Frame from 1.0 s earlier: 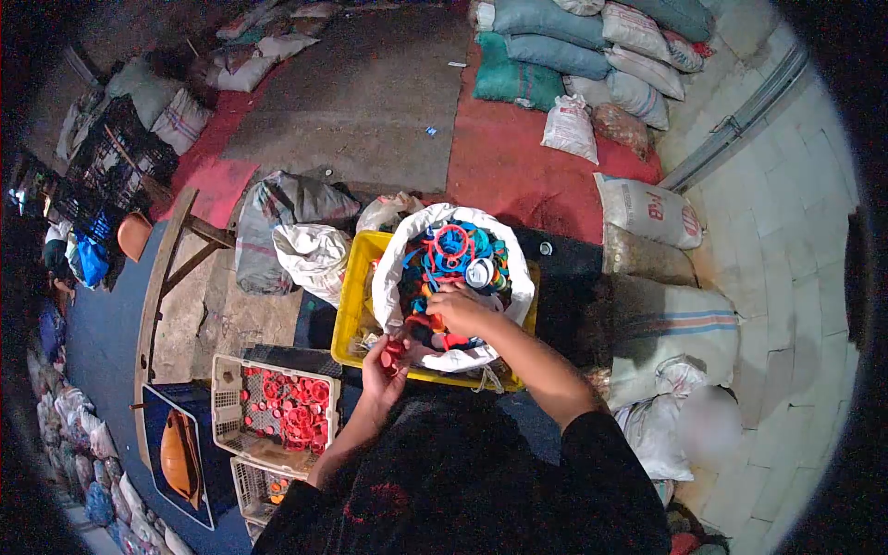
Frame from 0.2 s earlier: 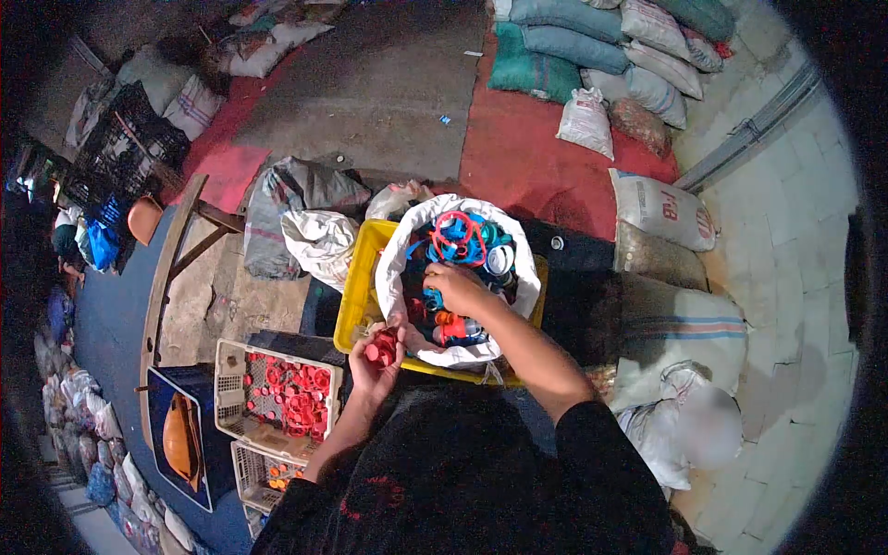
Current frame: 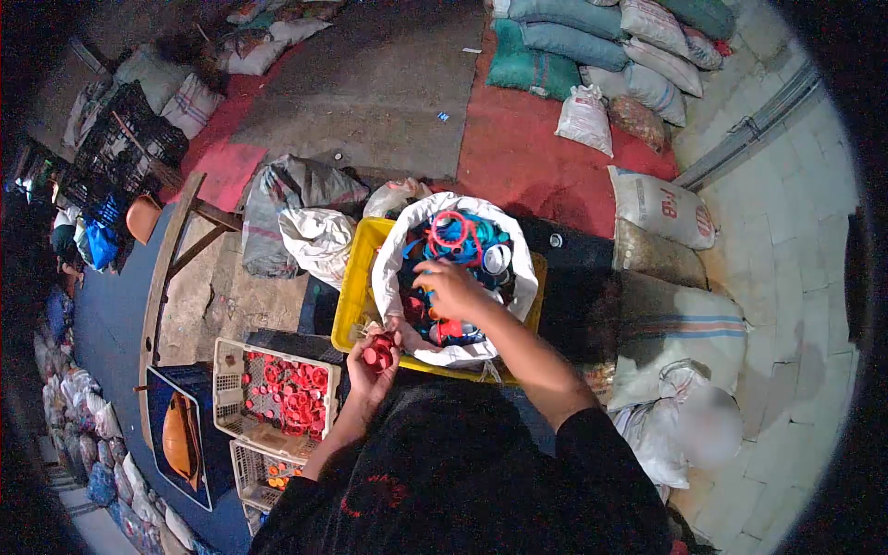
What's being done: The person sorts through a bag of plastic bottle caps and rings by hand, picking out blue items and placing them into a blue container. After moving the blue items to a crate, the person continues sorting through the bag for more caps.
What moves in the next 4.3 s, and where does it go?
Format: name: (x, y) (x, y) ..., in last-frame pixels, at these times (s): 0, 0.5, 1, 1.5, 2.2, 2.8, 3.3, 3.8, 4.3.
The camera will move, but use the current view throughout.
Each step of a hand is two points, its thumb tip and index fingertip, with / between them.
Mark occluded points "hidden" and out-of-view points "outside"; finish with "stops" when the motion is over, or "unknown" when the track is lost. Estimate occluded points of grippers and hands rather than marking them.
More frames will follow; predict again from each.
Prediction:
bunch of small red bottle caps: (379, 352) (380, 352) (418, 338) (390, 364) (366, 374) (372, 372) (377, 362) (393, 345) (402, 348)
large red plastic lid: hidden (443, 291) (444, 319) (386, 370) (364, 381) (368, 379) (373, 369) (389, 352) (400, 356)
left hand: (368, 338)/(378, 331) (369, 338)/(382, 329) (406, 317)/(422, 313) (375, 346)/(392, 348) (352, 357)/(365, 364) (358, 355)/(371, 363) (362, 345)/(376, 354) (377, 329)/(390, 337) (388, 334)/(400, 340)
right hand: (434, 293)/(418, 288) (449, 290)/(445, 290) (459, 321)/(452, 306) (462, 346)/(463, 331) (454, 333)/(453, 318) (433, 301)/(442, 272) (487, 288)/(489, 277) (493, 318)/(497, 313) (481, 268)/(479, 250)

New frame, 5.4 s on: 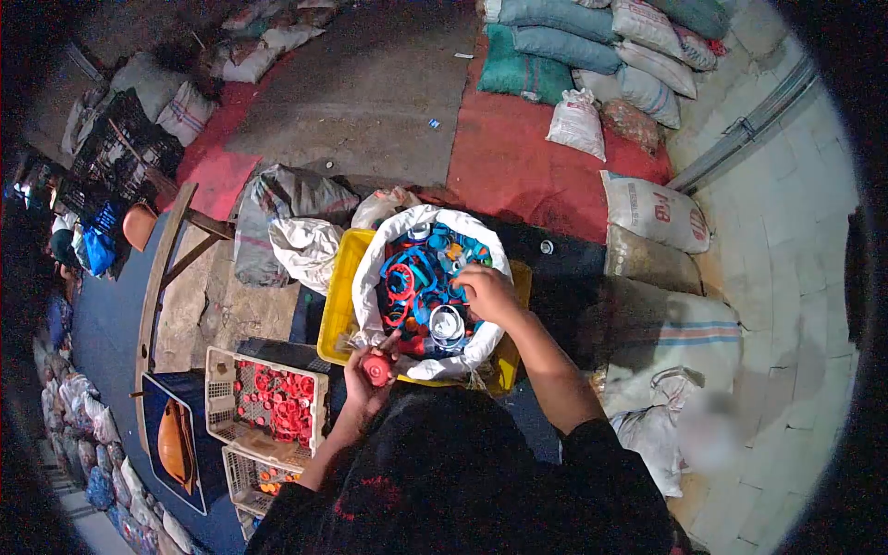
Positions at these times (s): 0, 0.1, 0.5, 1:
right hand: (467, 289)/(458, 285) (465, 299)/(455, 293) (455, 295)/(454, 288) (451, 315)/(454, 298)

